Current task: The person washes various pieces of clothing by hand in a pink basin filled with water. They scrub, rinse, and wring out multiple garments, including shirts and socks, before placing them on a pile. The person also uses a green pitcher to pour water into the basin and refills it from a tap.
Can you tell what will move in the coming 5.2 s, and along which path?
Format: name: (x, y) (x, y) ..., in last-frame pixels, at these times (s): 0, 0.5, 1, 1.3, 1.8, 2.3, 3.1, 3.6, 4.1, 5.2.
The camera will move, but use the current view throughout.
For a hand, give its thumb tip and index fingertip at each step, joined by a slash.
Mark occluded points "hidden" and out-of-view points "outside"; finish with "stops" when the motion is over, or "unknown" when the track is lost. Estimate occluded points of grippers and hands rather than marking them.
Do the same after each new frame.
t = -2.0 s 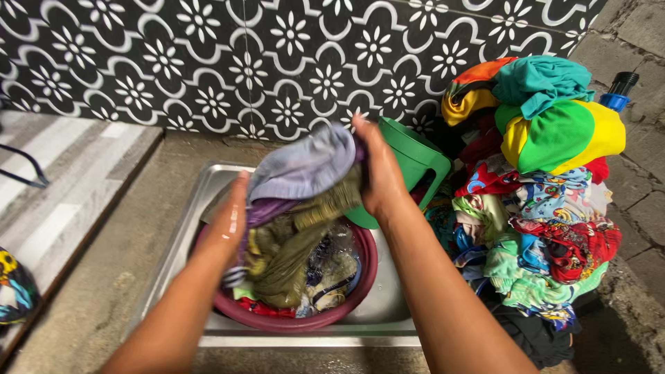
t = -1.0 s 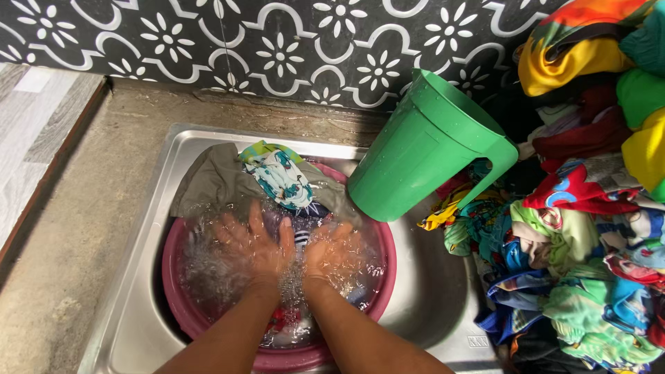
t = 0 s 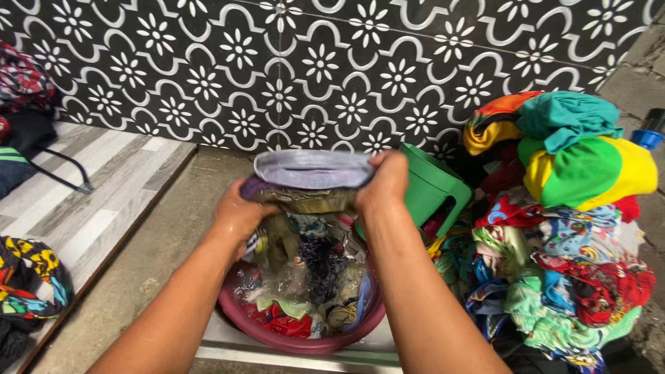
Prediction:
lavender, olive and purple clothes bundle: (306, 187) (291, 198) (281, 185) (279, 189) (147, 195) outside outside stops
khaki and dark floral clothes bundle: hidden hidden hidden hidden hidden hidden (259, 234) (356, 180) (331, 258) (324, 249)
left hand: (282, 209)/(269, 185) (253, 186)/(271, 174) (272, 159)/(308, 180) (292, 171)/(304, 203) (139, 161)/(90, 191) outside (143, 145)/(119, 147) (302, 231)/(298, 238) (311, 260)/(308, 261) (293, 213)/(285, 216)
right hand: (378, 150)/(378, 154) (329, 176)/(320, 175) (285, 145)/(283, 154) (272, 150)/(280, 162) (197, 167)/(182, 190) outside/(41, 115) (259, 258)/(272, 225) (394, 80)/(393, 94) (344, 267)/(341, 253) (348, 168)/(343, 168)

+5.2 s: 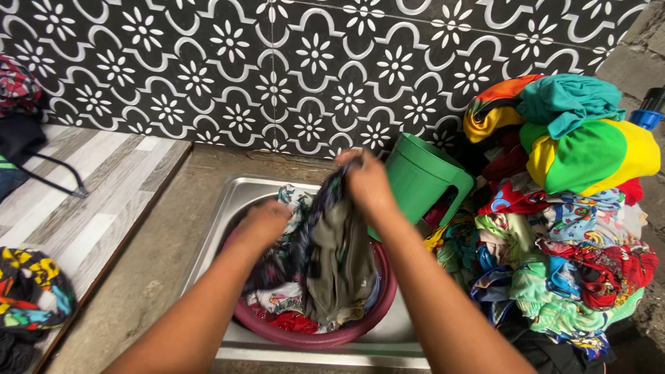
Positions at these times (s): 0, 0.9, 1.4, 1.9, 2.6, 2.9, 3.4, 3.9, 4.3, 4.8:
khaki and dark floral clothes bundle: (322, 244) (310, 242) (310, 198) (334, 231) (279, 203) (293, 202) (303, 228) (239, 170) (2, 184) outside
left hand: (289, 209)/(281, 212) (309, 260)/(301, 240) (321, 260)/(287, 228) (318, 204)/(325, 184) (233, 142)/(263, 147) (239, 167)/(276, 162) (324, 195)/(317, 210) (176, 131)/(228, 157) outside/(17, 174) outside
right hand: (342, 161)/(337, 161) (328, 253)/(325, 238) (362, 118)/(341, 143) (348, 205)/(308, 210) (327, 190)/(291, 201) (324, 150)/(315, 156) (259, 281)/(272, 258) (299, 127)/(279, 134) (101, 151)/(88, 172) outside

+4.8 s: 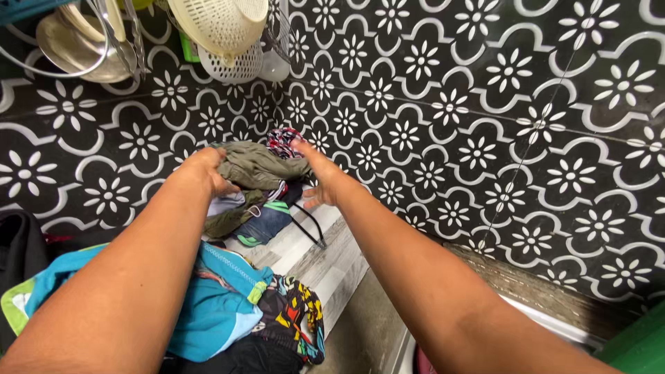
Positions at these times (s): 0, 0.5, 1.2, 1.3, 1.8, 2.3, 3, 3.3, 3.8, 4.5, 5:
khaki and dark floral clothes bundle: (260, 166) (324, 181) stops
red patterned garment: outside outside outside outside outside outside outside outside (533, 362) (513, 370) outside
left hand: (225, 149)/(226, 163) (326, 191)/(327, 197) (464, 355)/(458, 356) outside/(445, 356) outside (459, 368)/(457, 353) outside/(455, 355) outside/(438, 362) (582, 299)/(553, 306) (485, 312)/(471, 324) outside/(455, 349)
right hand: (296, 140)/(306, 148) (361, 237)/(368, 239) outside (567, 349)/(586, 363) outside outside outside outside (552, 363)/(527, 345) (582, 345)/(569, 356) outside

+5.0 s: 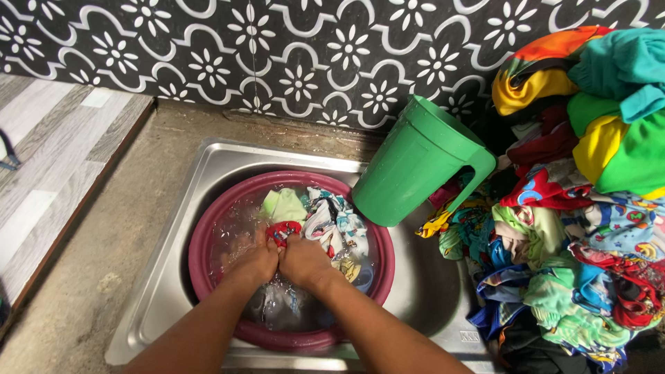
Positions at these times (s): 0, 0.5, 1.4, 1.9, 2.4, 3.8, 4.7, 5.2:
red patterned garment: (282, 236) (276, 209) (295, 169) (252, 209) (259, 159) outside stops
light green garment: (283, 205) (283, 205) (283, 205) (283, 205) (283, 205) hidden (308, 212) (314, 189)
left hand: (272, 241)/(259, 222) (291, 266)/(258, 214) (236, 136)/(283, 139) (289, 166)/(315, 192) (207, 125)/(258, 156) outside (279, 221)/(255, 195) (312, 166)/(316, 130)
right hand: (280, 248)/(292, 250) (290, 144)/(285, 163) (329, 141)/(326, 131) (229, 236)/(251, 223) (265, 103)/(258, 110) outside (290, 172)/(286, 168) (347, 177)/(299, 192)

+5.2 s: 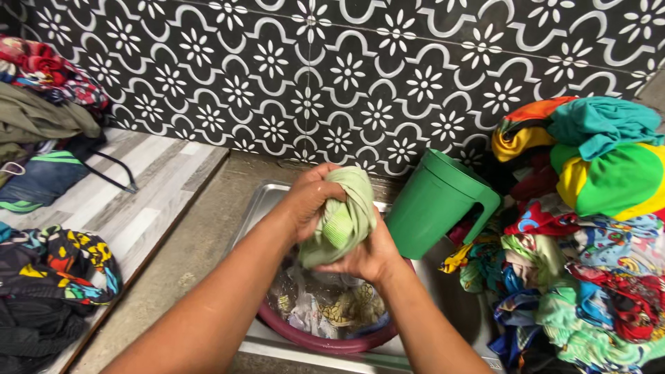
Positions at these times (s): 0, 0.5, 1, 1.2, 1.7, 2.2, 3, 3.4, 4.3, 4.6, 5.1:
light green garment: (341, 216) (309, 193) (234, 190) (191, 187) (118, 135) stops
green and navy printed clothes bundle: hidden hidden hidden hidden hidden hidden hidden hidden (340, 214) (327, 248) (324, 251)
pale grey printed garment: hidden hidden hidden hidden hidden hidden (316, 201) (316, 251) (297, 278) stops
left hand: (341, 190)/(345, 168) (276, 153)/(290, 173) (169, 162)/(211, 170) (93, 141)/(106, 180) (37, 138)/(58, 152) (228, 177)/(230, 185) (293, 222)/(303, 234) (309, 288)/(299, 276) (300, 204)/(299, 203) (319, 278)/(294, 246) (318, 296)/(298, 297)
right hand: (366, 201)/(331, 213) (324, 156)/(317, 160) (221, 149)/(232, 162) (183, 168)/(173, 182) (125, 107)/(126, 141) (277, 233)/(300, 219) (327, 160)/(324, 160) (346, 304)/(349, 303) (364, 208)/(368, 204) (342, 265)/(354, 254) (351, 285)/(353, 274)

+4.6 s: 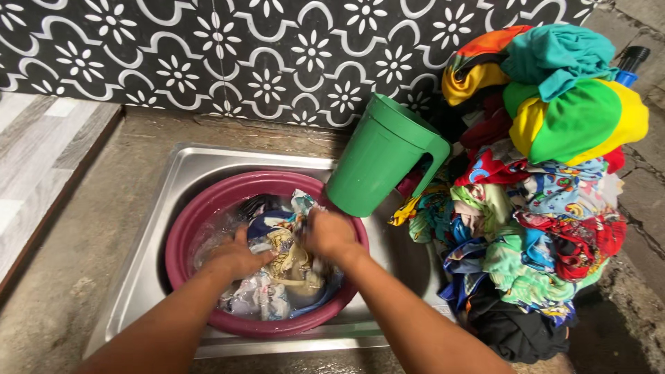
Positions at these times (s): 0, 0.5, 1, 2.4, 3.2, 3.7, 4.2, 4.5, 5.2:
green and navy printed clothes bundle: (281, 220) (277, 224) (299, 197) (299, 132) (284, 165) (269, 166) (283, 156) (264, 184) (67, 160)
left hand: (274, 256)/(242, 222) (275, 276)/(253, 278) (272, 214)/(262, 193) (310, 183)/(303, 160) (268, 170)/(265, 130) (255, 106)/(262, 113) (259, 114)/(275, 128) (268, 145)/(287, 168) outside/(14, 150)
right hand: (299, 238)/(312, 225) (311, 258)/(313, 245) (302, 127)/(313, 113) (333, 29)/(330, 44) (314, 142)/(296, 137) (295, 137)/(289, 146) (292, 123)/(299, 131) (252, 160)/(266, 160) (27, 114)/(37, 141)

